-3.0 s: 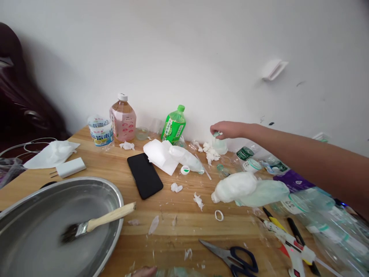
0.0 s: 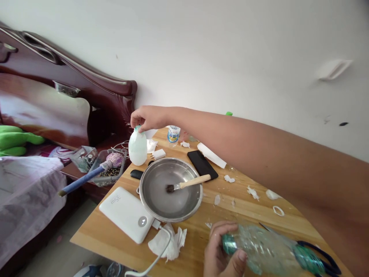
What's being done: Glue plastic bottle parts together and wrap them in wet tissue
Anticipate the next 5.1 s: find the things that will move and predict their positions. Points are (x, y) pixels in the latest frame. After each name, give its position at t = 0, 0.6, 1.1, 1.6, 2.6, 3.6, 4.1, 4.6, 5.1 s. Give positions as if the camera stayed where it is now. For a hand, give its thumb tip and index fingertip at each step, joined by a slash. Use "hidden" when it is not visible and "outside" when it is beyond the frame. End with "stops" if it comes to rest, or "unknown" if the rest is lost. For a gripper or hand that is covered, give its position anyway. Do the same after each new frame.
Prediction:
clear glued plastic bottle: (268, 251) (269, 250) (273, 251) (289, 251) (292, 249) (350, 225) stops
white tissue-wrapped bottle: (236, 156) (236, 156) (236, 156) (236, 156) (240, 155) (258, 156) (261, 154) (260, 153) (265, 154)
flat white tissue sheet: (212, 156) (212, 156) (212, 156) (212, 156) (212, 156) (237, 146) (239, 151) (220, 152) (226, 158)
left hand: (242, 256)/(237, 230) (242, 254)/(235, 230) (242, 249)/(236, 229) (247, 247)/(239, 230) (251, 245)/(240, 229) (260, 156)/(251, 144) (234, 147)/(233, 147) (241, 156)/(241, 151) (244, 145)/(245, 145)
right hand: (143, 133)/(135, 131) (144, 132)/(137, 136) (163, 103)/(170, 114) (224, 148)/(221, 143) (226, 147)/(222, 143) (262, 146)/(252, 141) (268, 144)/(258, 140) (268, 144)/(260, 140) (274, 144)/(267, 141)

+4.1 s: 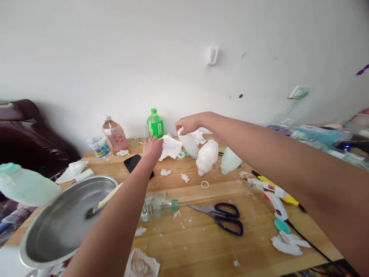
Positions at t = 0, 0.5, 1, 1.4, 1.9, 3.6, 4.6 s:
white tissue-wrapped bottle: (189, 143) (188, 142) (191, 142) (197, 141) (197, 141) (201, 139) (193, 143)
flat white tissue sheet: (168, 148) (144, 157) (141, 165) stops
left hand: (160, 146)/(163, 145) (172, 151)/(173, 145) (170, 140)/(174, 140) (176, 140)/(179, 139) (187, 144)/(185, 140) (196, 145)/(193, 143) unknown
right hand: (182, 135)/(177, 133) (183, 134)/(178, 132) (186, 133)/(183, 131) (195, 129)/(194, 128) (196, 130)/(195, 127) (204, 129)/(201, 126) (193, 133)/(191, 129)

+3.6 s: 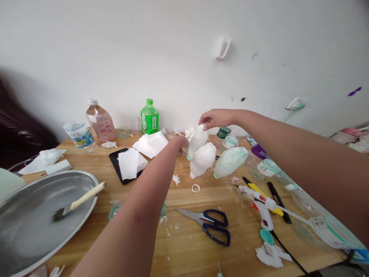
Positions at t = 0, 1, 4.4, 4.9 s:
white tissue-wrapped bottle: (198, 140) (190, 143) stops
crumpled white tissue: (46, 272) (46, 272) outside hidden
right hand: (203, 129)/(200, 126) (190, 132)/(189, 128) outside outside

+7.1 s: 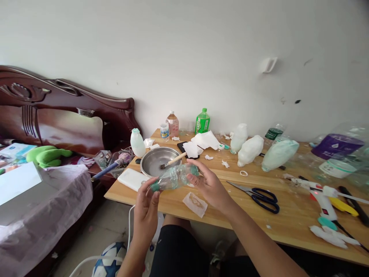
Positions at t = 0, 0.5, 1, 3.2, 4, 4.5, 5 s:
clear glued plastic bottle: (175, 178) (179, 185) (185, 194) (91, 156) (92, 152) (120, 142) (140, 135)
left hand: (157, 191)/(154, 180) (176, 192)/(165, 185) (187, 199)/(178, 185) (94, 166)/(101, 150) (101, 165)/(91, 161) unknown
right hand: (189, 174)/(187, 162) (193, 188)/(190, 172) (196, 200)/(194, 175) (154, 199)/(152, 188) (184, 209)/(175, 201) (200, 179)/(196, 173) (189, 158)/(188, 160)

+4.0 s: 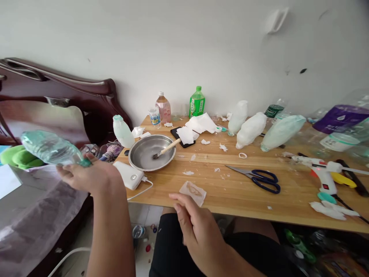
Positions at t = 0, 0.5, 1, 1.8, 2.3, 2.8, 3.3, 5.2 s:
clear glued plastic bottle: (53, 148) (94, 133) (121, 122) (140, 105) (162, 111) (169, 123) (172, 134) (175, 134)
wooden-handled paintbrush: (167, 148) (167, 148) (167, 148) (194, 142) (185, 141) (190, 150) (199, 142) hidden
right hand: (178, 207)/(168, 198) (196, 168)/(191, 162) (183, 145)/(182, 147) (200, 135)/(194, 133) (185, 135)/(185, 141) (194, 145)/(188, 144) (207, 133)/(200, 132) unknown

